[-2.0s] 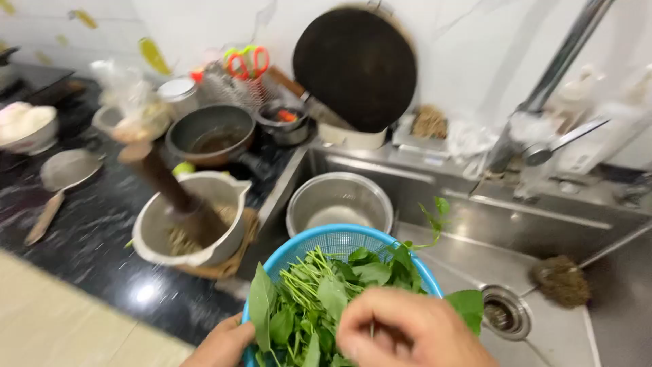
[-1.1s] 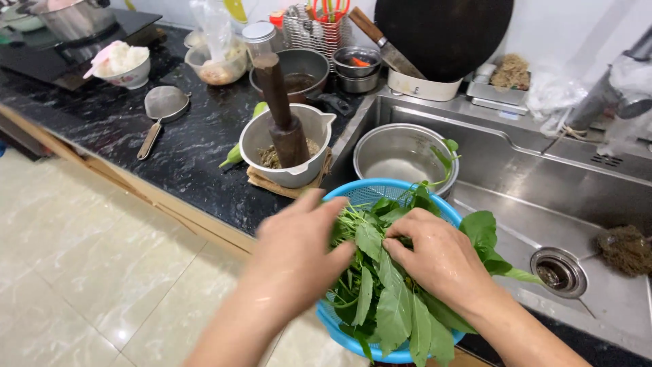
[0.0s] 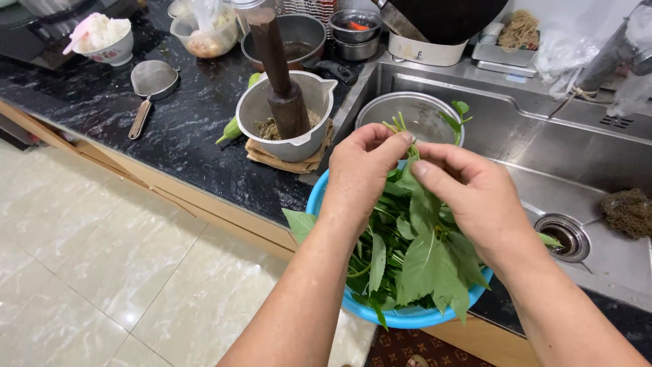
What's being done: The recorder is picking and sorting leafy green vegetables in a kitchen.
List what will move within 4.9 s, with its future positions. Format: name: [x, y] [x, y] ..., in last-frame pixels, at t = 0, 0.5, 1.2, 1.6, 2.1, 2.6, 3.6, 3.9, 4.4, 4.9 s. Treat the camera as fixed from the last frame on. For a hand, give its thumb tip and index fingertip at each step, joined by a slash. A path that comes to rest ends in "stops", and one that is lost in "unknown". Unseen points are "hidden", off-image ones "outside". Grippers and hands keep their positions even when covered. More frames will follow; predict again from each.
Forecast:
bunch of leafy greens: [428, 229] [448, 195] [427, 202] [426, 201] [434, 196] [442, 197] [459, 199] [473, 177] [439, 145] [412, 120]
bundle of bare green stems: hidden hidden hidden hidden hidden hidden hidden [351, 99] [335, 146] [323, 133]
left hand: [406, 135]/[404, 143] [429, 90]/[428, 96] [416, 106]/[425, 105] [413, 106]/[412, 116] [399, 104]/[403, 112] [400, 106]/[400, 114] [384, 90]/[390, 91] [339, 87]/[350, 87] [321, 123]/[336, 121] [333, 130]/[345, 133]
right hand: [418, 169]/[413, 151] [455, 120]/[442, 109] [431, 125]/[428, 136] [414, 136]/[413, 142] [450, 117]/[438, 132] [418, 144]/[412, 154] [428, 147]/[420, 165] [492, 97]/[483, 106] unknown

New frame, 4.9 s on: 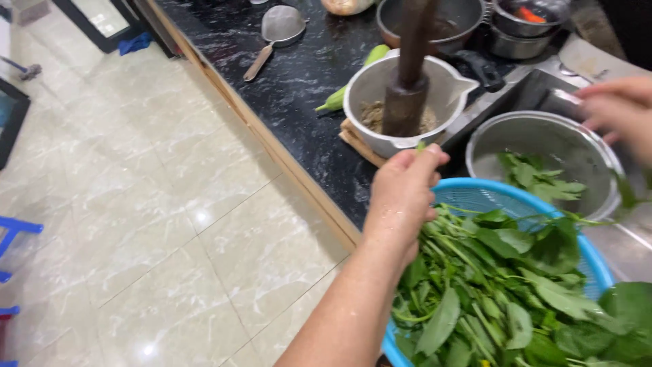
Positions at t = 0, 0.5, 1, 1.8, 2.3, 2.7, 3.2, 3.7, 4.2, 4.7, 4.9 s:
bunch of leafy greens: hidden [489, 246] [535, 262] [545, 279] [572, 284] [547, 273] [522, 281] [534, 282] [570, 282] [551, 276] [535, 276]
bundle of bare green stems: [422, 151] [430, 148] [483, 160] [550, 123] [536, 125] [527, 125] [518, 138] [536, 135] [547, 117] [546, 111] [527, 122]
left hand: [435, 152]/[449, 160] [443, 154]/[452, 171] [525, 167]/[517, 165] [589, 139]/[571, 164] [574, 134]/[568, 167] [578, 144]/[562, 166] [545, 159]/[533, 177] [567, 153]/[564, 177] [573, 126]/[570, 156] [572, 126]/[569, 156] [557, 138]/[551, 159]

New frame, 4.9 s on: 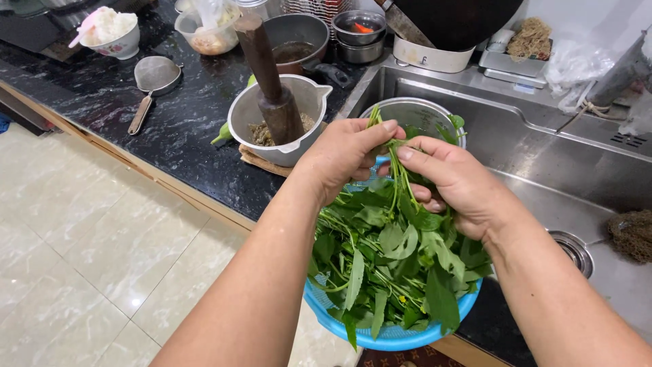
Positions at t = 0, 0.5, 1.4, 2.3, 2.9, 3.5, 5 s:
bunch of leafy greens: [418, 224] [419, 227] [430, 204] [453, 202] [466, 208] [467, 201] [450, 198]
bundle of bare green stems: [375, 118] [384, 115] [373, 94] [372, 98] [405, 109] [381, 103] [408, 94]
left hand: [395, 125]/[400, 139] [400, 125]/[401, 149] [389, 100]/[401, 118] [389, 90]/[397, 111] [424, 109]/[436, 121] [394, 96]/[408, 108] [399, 79]/[417, 85]
right hand: [405, 152]/[396, 161] [415, 157]/[414, 174] [421, 150]/[413, 162] [436, 164]/[428, 166] [448, 143]/[435, 156] [443, 153]/[423, 156] [422, 151]/[414, 157]

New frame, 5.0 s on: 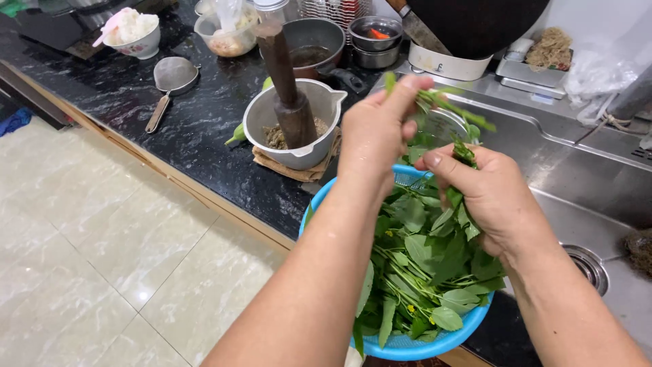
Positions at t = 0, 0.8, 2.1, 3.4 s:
bunch of leafy greens: [464, 204] [500, 220] [473, 206] [477, 196]
bundle of bare green stems: [423, 97] [354, 120] [368, 147] [396, 90]
left hand: [413, 81]/[433, 87] [375, 117]/[386, 135] [390, 141]/[401, 158] [439, 97]/[440, 88]
right hand: [436, 155]/[427, 161] [455, 157]/[442, 155] [471, 170]/[467, 167] [453, 141]/[439, 131]

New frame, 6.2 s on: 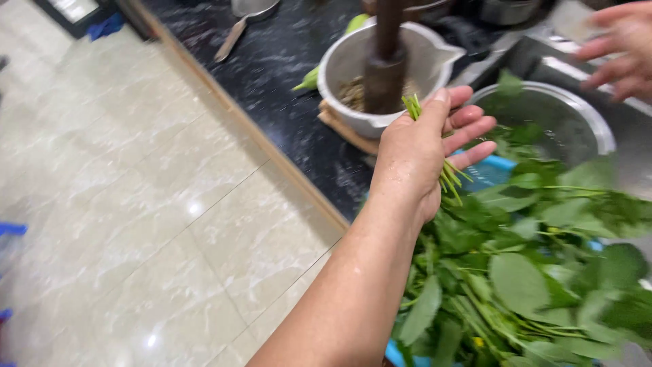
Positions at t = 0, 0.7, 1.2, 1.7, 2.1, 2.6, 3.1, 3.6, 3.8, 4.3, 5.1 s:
bundle of bare green stems: [433, 148] outside hidden hidden hidden hidden hidden hidden hidden hidden outside
bunch of leafy greens: hidden hidden hidden [491, 193] [520, 193] [575, 180] [624, 179] [562, 192] [572, 188] [555, 191] [460, 216]
left hand: [444, 92]/[473, 94] outside [514, 115]/[521, 115] [457, 144]/[454, 137] [499, 146]/[492, 138] [475, 168]/[488, 149] [641, 100]/[627, 109] [582, 110]/[571, 136] [570, 105]/[563, 132] [565, 52]/[568, 86] [473, 32]/[499, 43]

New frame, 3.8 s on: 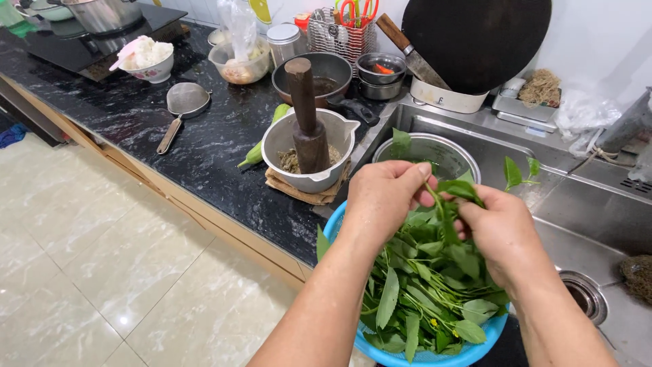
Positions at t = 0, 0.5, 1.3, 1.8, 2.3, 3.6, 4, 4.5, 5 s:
bunch of leafy greens: [450, 219] [439, 224] [392, 257] [450, 236] [460, 241] [438, 242] [437, 255] [450, 259] [447, 267]
left hand: [427, 169]/[431, 185] [413, 141]/[423, 158] [360, 132]/[378, 136] [432, 178]/[428, 178] [430, 202]/[422, 194] [405, 171]/[413, 186] [421, 193]/[423, 210] [408, 180]/[415, 199] [416, 176]/[424, 195]
right hand: [454, 201]/[439, 194] [445, 193]/[431, 213] [389, 241]/[394, 226] [444, 204]/[442, 201] [470, 213]/[457, 213] [433, 230]/[426, 235] [432, 257]/[436, 245] [438, 236]/[427, 234] [446, 224]/[425, 218]

